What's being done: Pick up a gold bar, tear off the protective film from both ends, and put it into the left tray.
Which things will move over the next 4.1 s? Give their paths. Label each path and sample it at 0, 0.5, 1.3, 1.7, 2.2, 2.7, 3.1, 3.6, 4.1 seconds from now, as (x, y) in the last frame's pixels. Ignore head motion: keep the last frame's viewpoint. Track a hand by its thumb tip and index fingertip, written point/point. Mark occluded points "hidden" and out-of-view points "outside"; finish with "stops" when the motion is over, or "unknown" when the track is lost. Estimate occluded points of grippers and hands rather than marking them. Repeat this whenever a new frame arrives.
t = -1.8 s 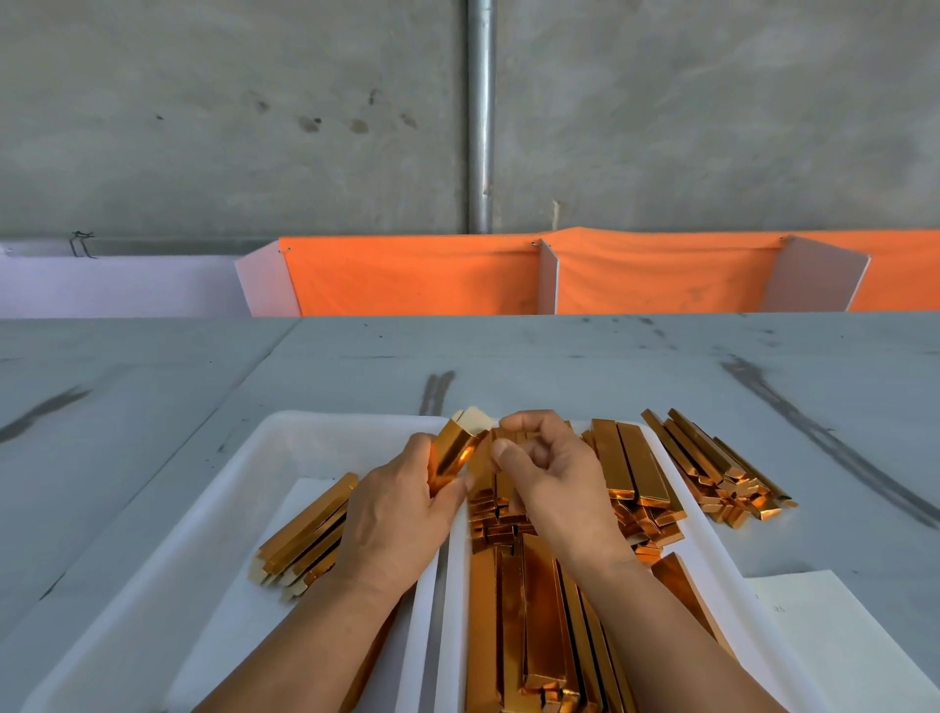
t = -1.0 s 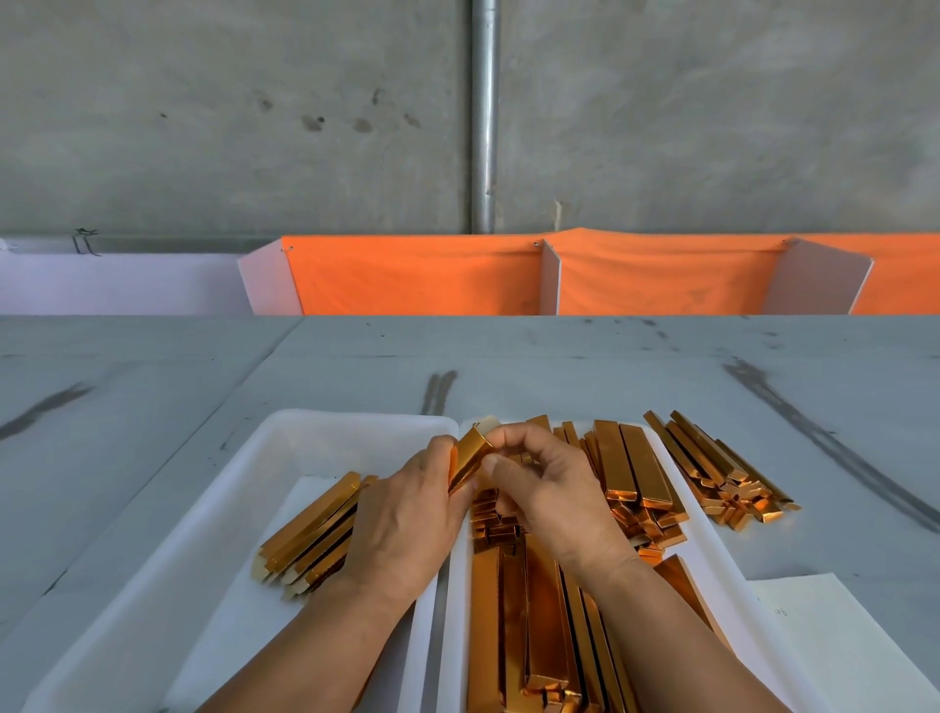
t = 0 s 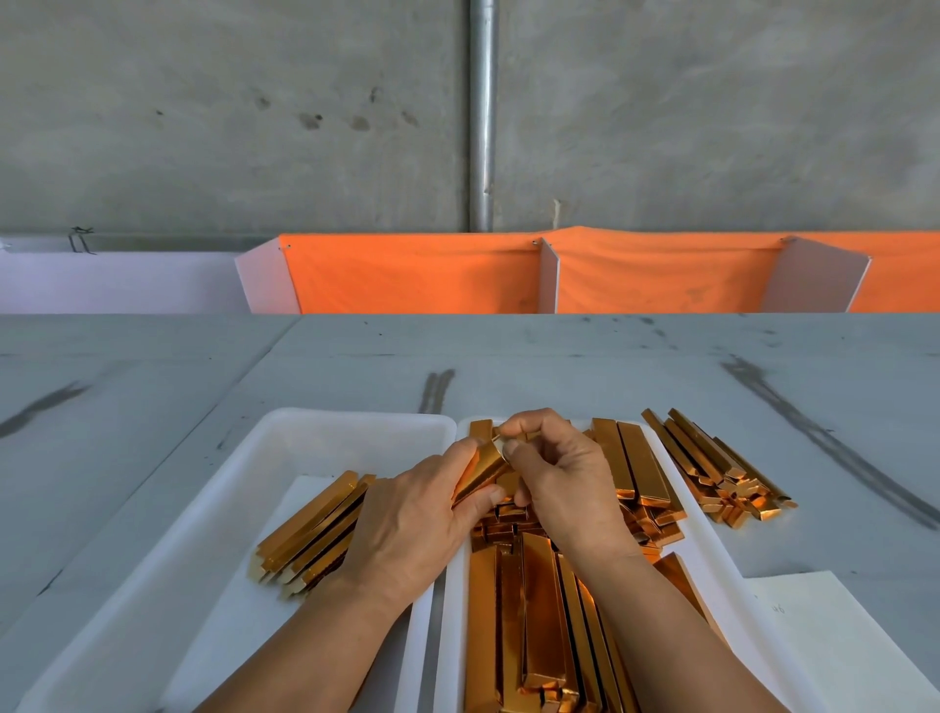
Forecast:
right hand: (508, 440)/(497, 436) (511, 443)/(490, 440) (495, 439)/(485, 451) (483, 453)/(486, 449) (500, 440)/(500, 428) (518, 436)/(497, 440) (501, 443)/(492, 446) (499, 441)/(494, 445) (509, 433)/(498, 442)

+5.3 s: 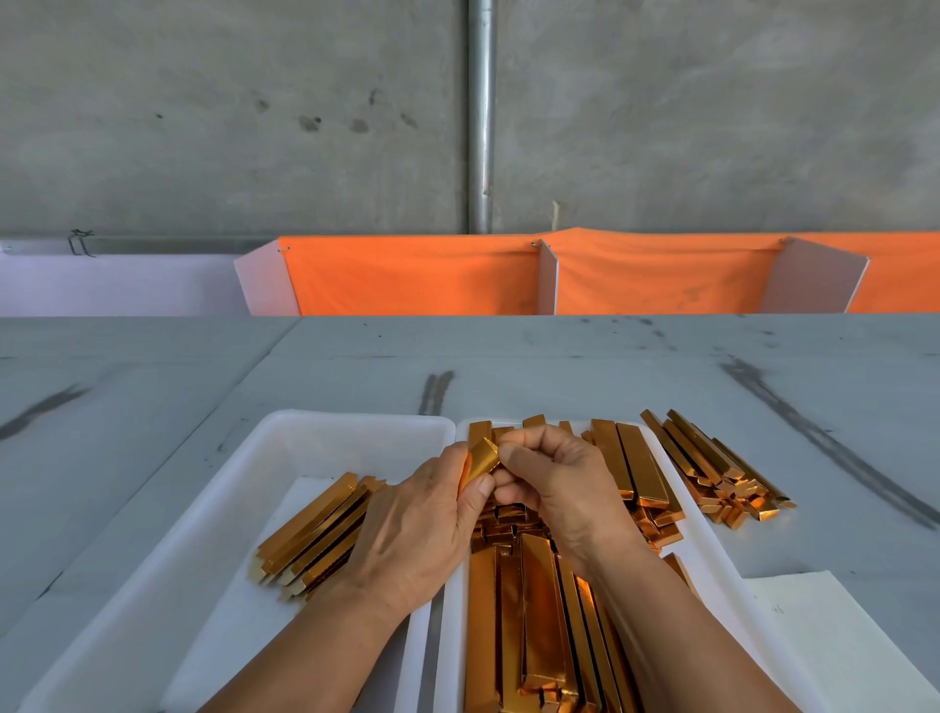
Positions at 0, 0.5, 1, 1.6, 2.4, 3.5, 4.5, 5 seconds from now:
gold bar-shaped box: (477, 463) (475, 464) (468, 475) (463, 442) (449, 455) (473, 474) stops
left hand: (493, 477)/(482, 452) (495, 471)/(487, 446) (497, 479)/(472, 414) (453, 468)/(459, 408) (481, 473)/(438, 482) (505, 493)/(457, 480) stops
right hand: (499, 449)/(492, 446) (495, 452)/(489, 452) (501, 449)/(498, 453) (516, 444)/(508, 453) (493, 446)/(488, 452) (503, 438)/(505, 482) (508, 449)/(492, 452) (497, 455)/(486, 451)

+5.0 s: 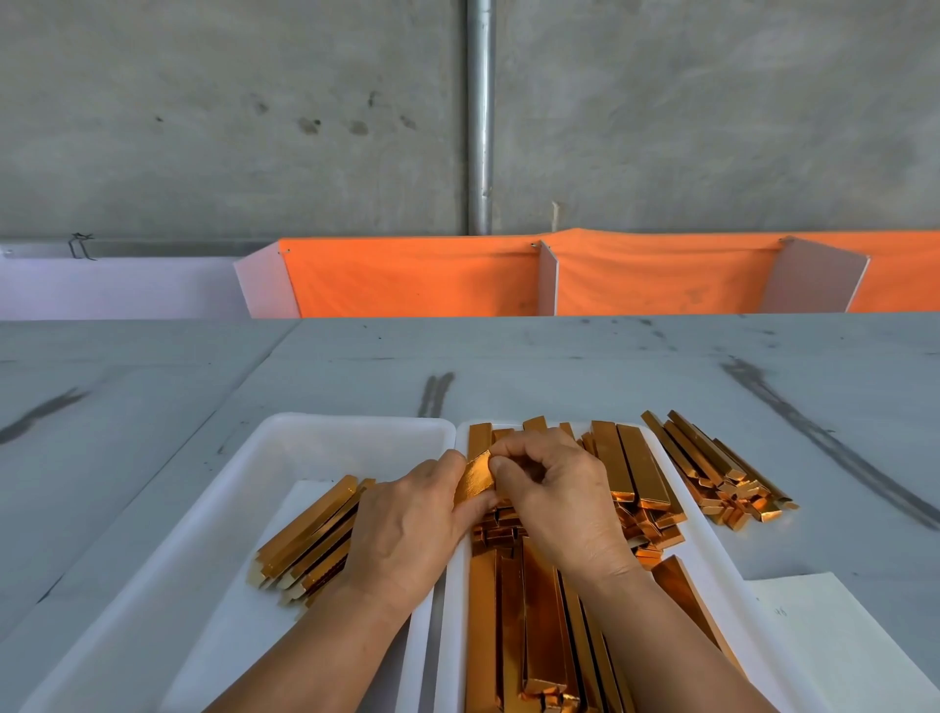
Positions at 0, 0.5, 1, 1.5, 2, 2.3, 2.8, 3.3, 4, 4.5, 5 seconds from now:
left hand: (501, 494)/(457, 477) (503, 494)/(467, 472) (504, 497)/(464, 481) (508, 508)/(471, 483) (510, 503)/(466, 487) (511, 504)/(471, 478) (518, 501)/(494, 455) (514, 493)/(487, 459) (511, 488)/(487, 455) (514, 489)/(487, 455) (506, 487)/(480, 449)
right hand: (497, 458)/(486, 454) (485, 458)/(488, 461) (491, 457)/(487, 467) (536, 431)/(513, 435) (509, 437)/(490, 447) (506, 447)/(492, 452) (494, 471)/(489, 457) (509, 444)/(485, 450) (486, 463)/(491, 453) (495, 460)/(498, 457) (502, 459)/(487, 453)

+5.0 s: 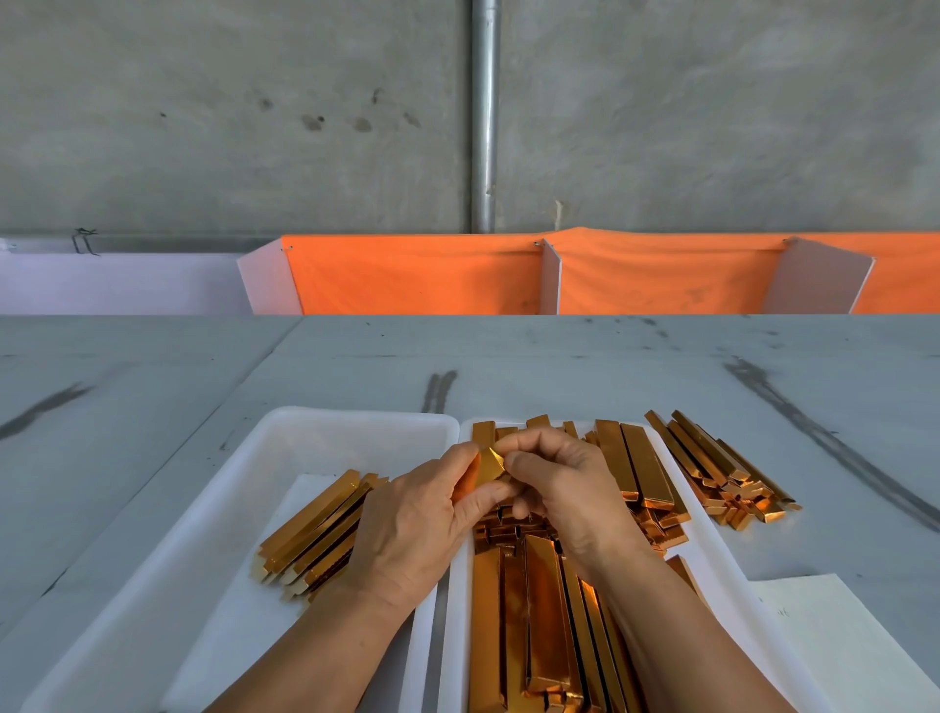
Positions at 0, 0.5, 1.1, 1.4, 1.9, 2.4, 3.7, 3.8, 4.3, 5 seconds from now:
gold bar-shaped box: (480, 472) (468, 466) (467, 467) (475, 465) (494, 601) (503, 622) stops
gold bar-shaped box: hidden hidden hidden hidden hidden (363, 496) (420, 428) (434, 434) (474, 474) (472, 460)
left hand: (511, 485)/(484, 447) (497, 478)/(468, 436) (494, 472)/(467, 436) (510, 476)/(491, 418) (359, 445)/(359, 421) (362, 525)/(342, 508) (417, 436)/(407, 444) (435, 440)/(430, 440) (456, 438)/(479, 465) (483, 457)/(486, 455)
right hand: (507, 457)/(492, 450) (498, 453)/(487, 454) (486, 461)/(479, 442) (502, 450)/(491, 440) (486, 501)/(477, 520) (482, 511)/(481, 534) (480, 484)/(480, 509) (481, 472)/(477, 483) (515, 429)/(505, 451) (503, 438)/(482, 433)

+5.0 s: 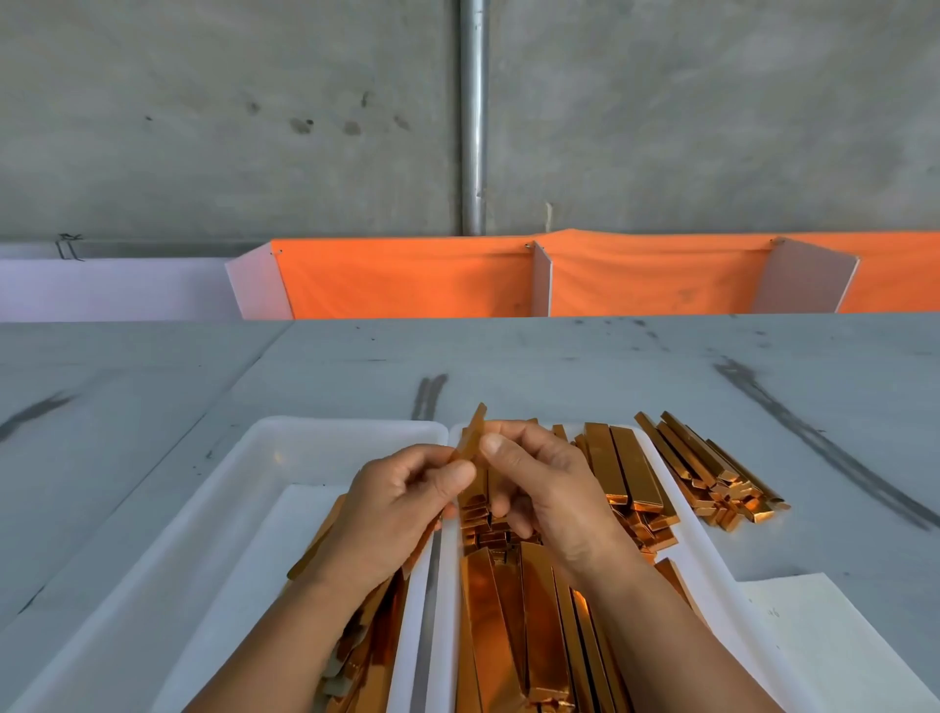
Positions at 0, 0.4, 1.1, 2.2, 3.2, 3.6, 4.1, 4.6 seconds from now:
gold bar-shaped box: (458, 468) (463, 464) (472, 463) (473, 471) (449, 495) (473, 489) (471, 476) (440, 456)
left hand: (469, 464)/(473, 462) (482, 496)/(473, 466) (482, 488)/(480, 484) (479, 491)/(487, 485) (462, 479)/(485, 499) (466, 486)/(449, 423) (524, 515)/(468, 410) (461, 461)/(437, 425)
right hand: (489, 444)/(469, 439) (488, 440)/(477, 443) (501, 432)/(495, 446) (497, 431)/(480, 429) (516, 420)/(495, 451) (530, 423)/(515, 460) (509, 429)/(507, 467) (499, 436)/(490, 440)

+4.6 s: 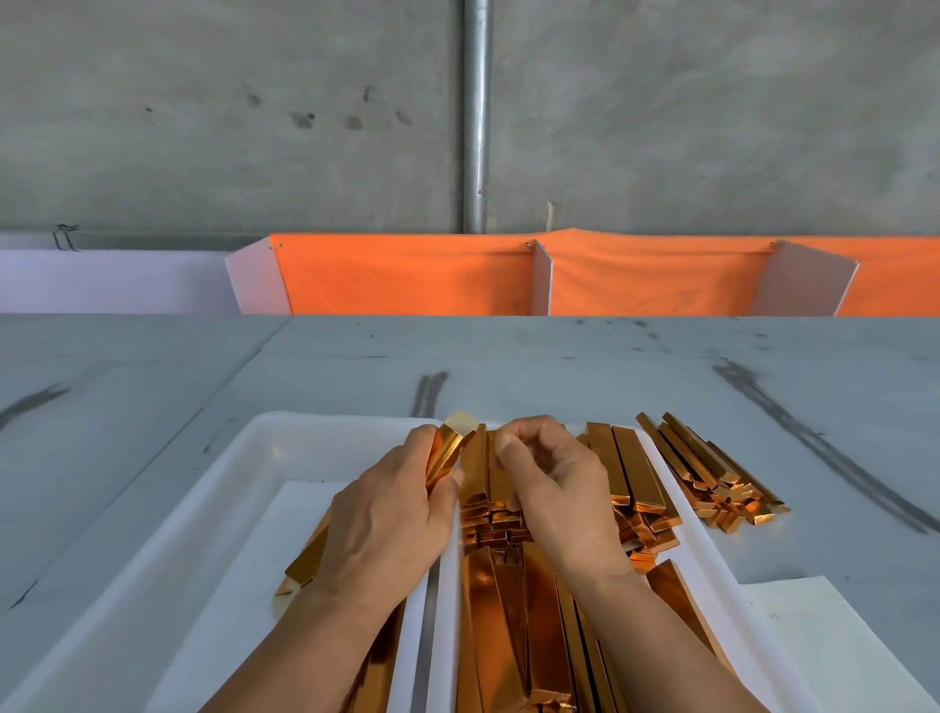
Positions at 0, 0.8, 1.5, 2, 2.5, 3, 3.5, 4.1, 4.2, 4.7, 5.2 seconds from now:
gold bar-shaped box: (442, 454) (462, 468) (470, 475) (469, 474) (475, 473) (474, 473) (475, 475) (473, 474) (473, 474) (465, 469) (471, 466)
left hand: (463, 459)/(440, 422) (474, 476)/(457, 434) (490, 486)/(471, 425) (486, 480)/(473, 426) (490, 490)/(477, 427) (493, 495)/(480, 430) (493, 503)/(480, 431) (493, 487)/(478, 427) (493, 484)/(478, 426) (486, 479)/(465, 417) (492, 492)/(448, 391)
right hand: (502, 435)/(493, 439) (484, 463)/(471, 462) (495, 449)/(487, 438) (499, 470)/(467, 472) (514, 438)/(489, 444) (493, 446)/(491, 452) (497, 449)/(495, 452) (503, 452)/(490, 446) (507, 454)/(489, 445) (490, 455)/(477, 440) (521, 437)/(518, 438)

